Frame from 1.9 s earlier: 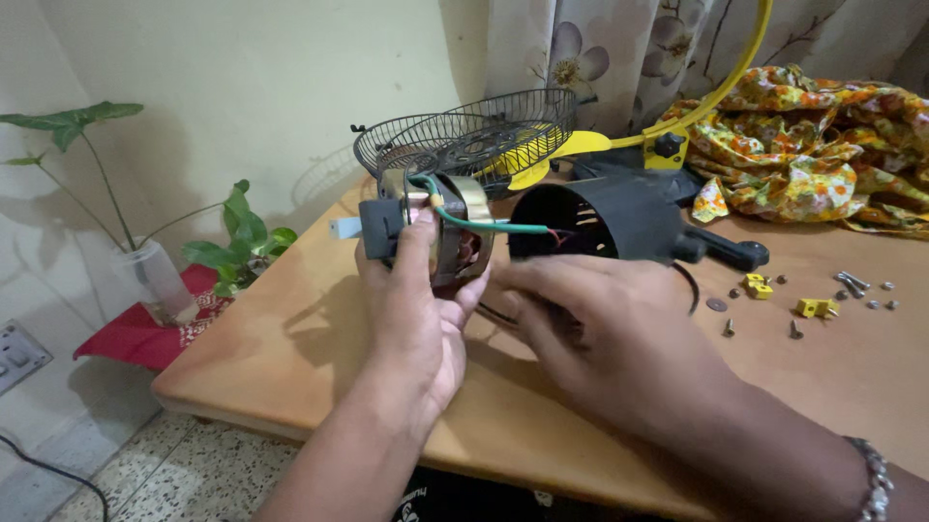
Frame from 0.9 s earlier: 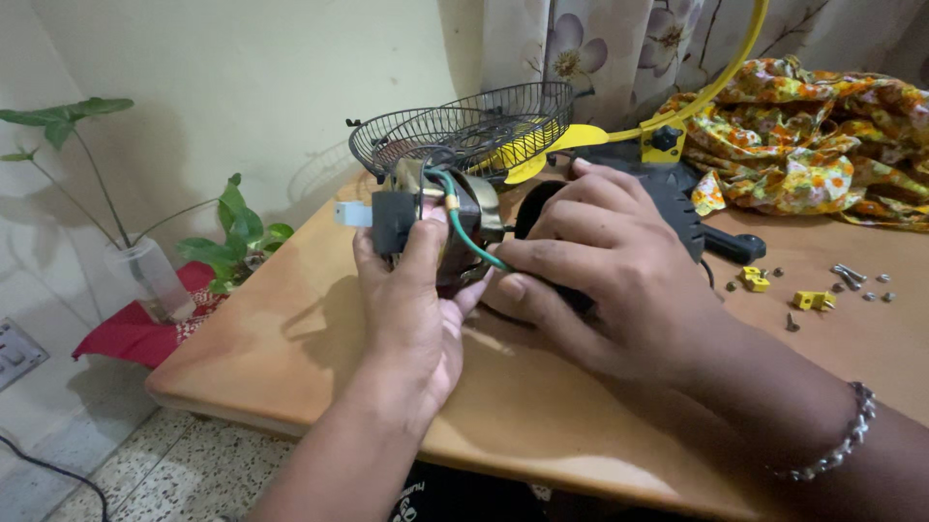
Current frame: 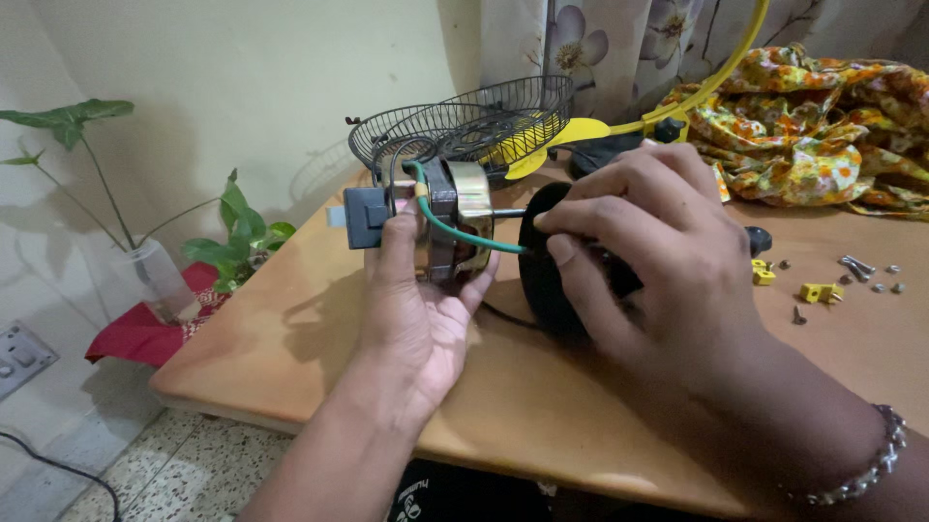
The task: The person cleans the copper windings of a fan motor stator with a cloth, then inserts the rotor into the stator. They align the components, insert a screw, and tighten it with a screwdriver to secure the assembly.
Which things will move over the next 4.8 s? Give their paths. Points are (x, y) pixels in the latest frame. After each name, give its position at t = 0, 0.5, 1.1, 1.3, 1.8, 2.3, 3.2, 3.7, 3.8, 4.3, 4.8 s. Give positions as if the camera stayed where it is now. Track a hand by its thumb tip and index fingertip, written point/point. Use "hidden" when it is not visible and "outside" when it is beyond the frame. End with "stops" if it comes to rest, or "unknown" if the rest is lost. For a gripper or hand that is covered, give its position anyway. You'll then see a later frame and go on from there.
brass-colored fan motor: (438, 220) (431, 220) (432, 217) (434, 218) (437, 220) (441, 220) (439, 219) (438, 216) (435, 214) (429, 203) (431, 201)
black plastic motor housing: (607, 261) (630, 255) (614, 266) stops
left hand: (406, 211)/(414, 198) (384, 207)/(423, 210) (388, 210)/(411, 211) (390, 210)/(414, 207) (396, 212)/(414, 209) (398, 214)/(422, 208) (405, 211)/(421, 200) (420, 211)/(400, 201) (428, 207)/(392, 200) (465, 203)/(374, 185) (473, 199)/(392, 181)
right hand: (563, 242)/(554, 226) (511, 306)/(497, 273) (814, 123)/(811, 117) (832, 205)/(827, 204) (839, 238)/(836, 234) (629, 124)/(618, 120) (473, 200)/(475, 190) (489, 192)/(496, 162) (467, 165)/(473, 146) (495, 203)/(521, 146) (502, 193)/(498, 168)

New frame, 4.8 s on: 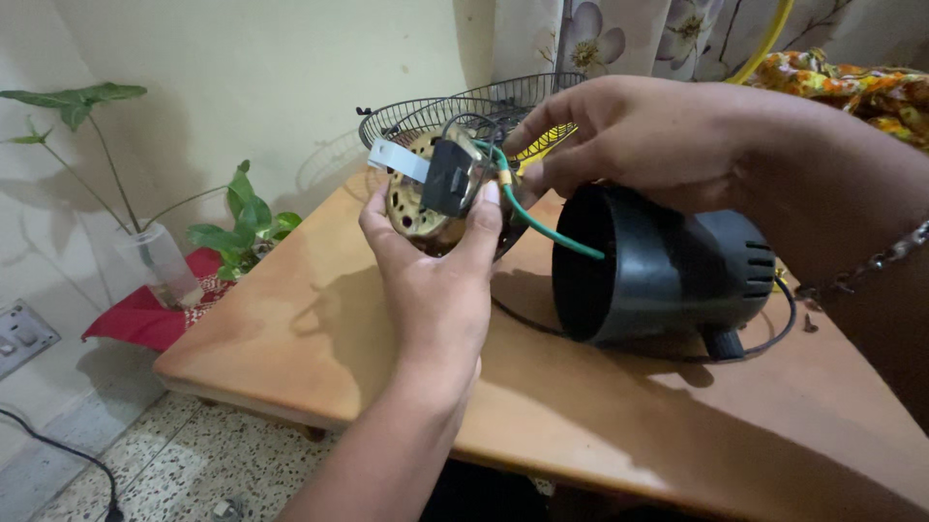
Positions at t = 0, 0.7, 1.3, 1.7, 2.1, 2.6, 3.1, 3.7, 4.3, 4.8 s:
brass-colored fan motor: (447, 191) (453, 200) (453, 201) (445, 205) (458, 180) (453, 187) (447, 192) (445, 182) (508, 175) (511, 165)
black plastic motor housing: (659, 268) (659, 268) (659, 268) (629, 273) (656, 241) (708, 252) stops
left hand: (491, 191)/(407, 170) (457, 193)/(418, 195) (457, 195)/(416, 201) (474, 189)/(408, 179) (499, 173)/(433, 146) (489, 175)/(424, 151) (481, 186)/(412, 168) (497, 198)/(410, 149) (559, 234)/(412, 97) (552, 225)/(409, 113)
right hand: (521, 186)/(516, 162) (522, 202)/(521, 159) (556, 128)/(540, 126) (588, 226)/(567, 194) (617, 212)/(603, 202) (708, 154)/(696, 125) (858, 221)/(853, 225) (862, 160)/(875, 149) (542, 203)/(539, 75) (541, 195)/(528, 64)

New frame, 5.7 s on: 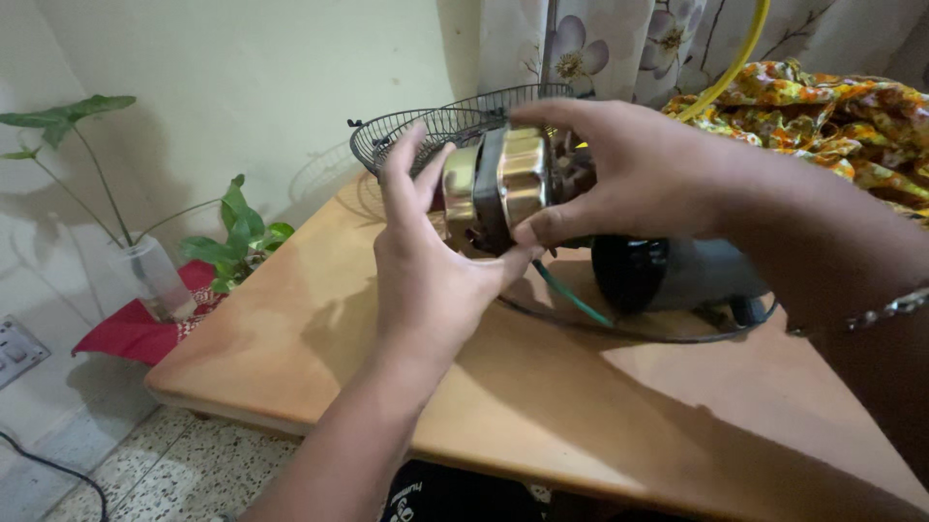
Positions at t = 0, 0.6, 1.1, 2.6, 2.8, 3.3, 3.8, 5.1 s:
brass-colored fan motor: (498, 188) (501, 186) (504, 183) (488, 227) (488, 227) (488, 228) (490, 225) (495, 232)
left hand: (545, 237)/(422, 127) (528, 239)/(455, 176) (508, 218)/(461, 154) (531, 251)/(462, 206) (531, 250)/(458, 204) (535, 255)/(461, 206) (538, 244)/(438, 192) (537, 250)/(437, 207)
right hand: (526, 241)/(514, 105) (510, 217)/(549, 175) (517, 230)/(554, 142) (874, 113)/(872, 96) (868, 216)/(864, 207) (843, 238)/(845, 245) (490, 153)/(486, 156) (499, 233)/(462, 220)

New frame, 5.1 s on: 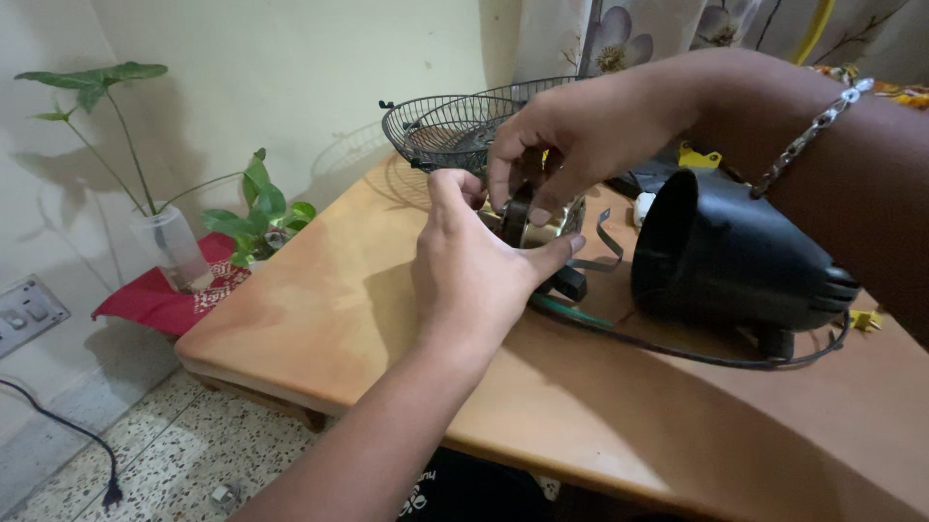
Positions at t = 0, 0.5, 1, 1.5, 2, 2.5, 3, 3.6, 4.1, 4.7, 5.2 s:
small metal nut: hidden hidden (508, 192) (514, 193) (516, 191) (514, 197) hidden hidden hidden (603, 12) (581, 45)
left hand: (576, 241)/(475, 190) (584, 247)/(481, 181) (581, 243)/(480, 180) (584, 241)/(495, 188) (547, 212)/(492, 184) (556, 212)/(486, 176) (557, 215)/(490, 178) (560, 220)/(486, 180) (554, 216)/(483, 179) stops
right hand: (537, 222)/(499, 205) (515, 214)/(501, 211) (517, 190)/(512, 195) (522, 190)/(517, 196) (526, 190)/(516, 193) (517, 196)/(506, 197) (532, 184)/(533, 190) (529, 199)/(524, 196) (522, 194)/(510, 177) (625, 4)/(622, 35) (601, 33)/(598, 51)

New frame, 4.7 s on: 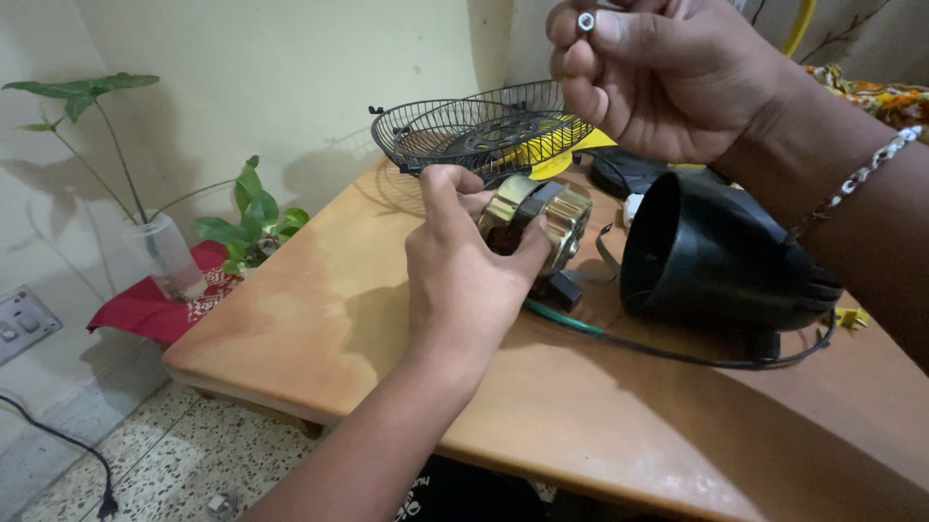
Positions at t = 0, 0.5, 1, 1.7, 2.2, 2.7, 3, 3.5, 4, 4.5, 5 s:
small metal nut: (585, 22) (564, 55) (546, 67) (518, 157) (498, 205) hidden hidden hidden (505, 206) (500, 197) (495, 189)
left hand: (540, 218)/(474, 185) (541, 219)/(472, 186) (540, 220)/(473, 185) (547, 225)/(474, 188) (548, 220)/(472, 187) (550, 223)/(485, 197) (550, 225)/(498, 201) (547, 225)/(505, 212) (551, 226)/(472, 193) stops
right hand: (607, 14)/(605, 44) (584, 42)/(581, 60) (577, 57)/(549, 67) (535, 157)/(512, 155) (508, 208)/(492, 202) (512, 210)/(514, 204) (513, 212)/(524, 208) (515, 203)/(517, 193) (516, 202)/(499, 202) (517, 210)/(509, 202) (504, 196)/(501, 194)

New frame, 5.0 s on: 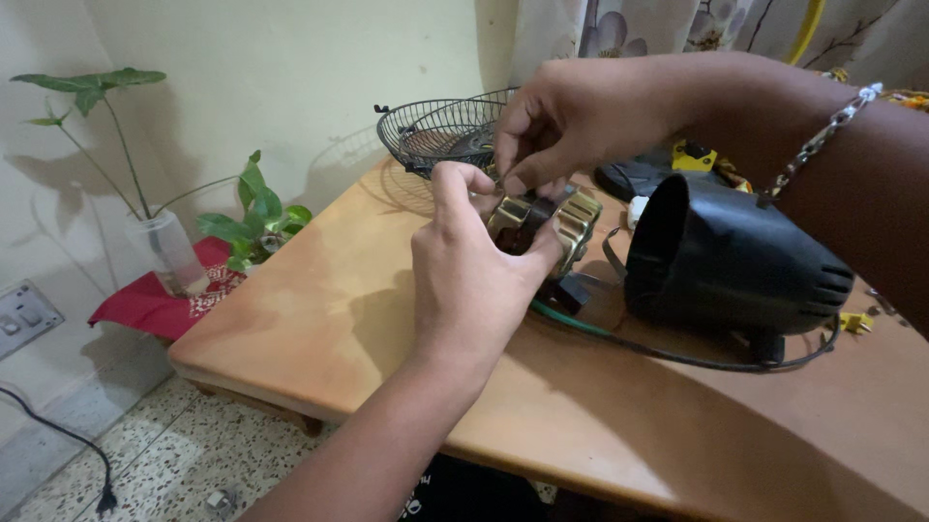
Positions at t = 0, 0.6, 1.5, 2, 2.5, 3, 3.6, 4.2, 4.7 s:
brass-colored fan motor: (544, 228) (546, 228) (545, 229) (545, 230) (543, 231) (540, 223) (528, 220) stops
small metal nut: (502, 186) (515, 196) (522, 198) hidden hidden hidden hidden hidden hidden
left hand: (556, 223)/(483, 185) (561, 224)/(492, 188) (560, 225)/(512, 208) (560, 223)/(506, 199) (564, 223)/(512, 209) (555, 222)/(517, 209) (536, 218)/(499, 214) (532, 215)/(496, 215) (523, 214)/(492, 215)
right hand: (512, 193)/(508, 191) (525, 200)/(523, 200) (522, 194)/(531, 199) (522, 199)/(516, 202) (525, 201)/(525, 201) (525, 173)/(528, 168) (812, 195)/(811, 186) (734, 240)/(733, 232) (826, 111)/(811, 134)

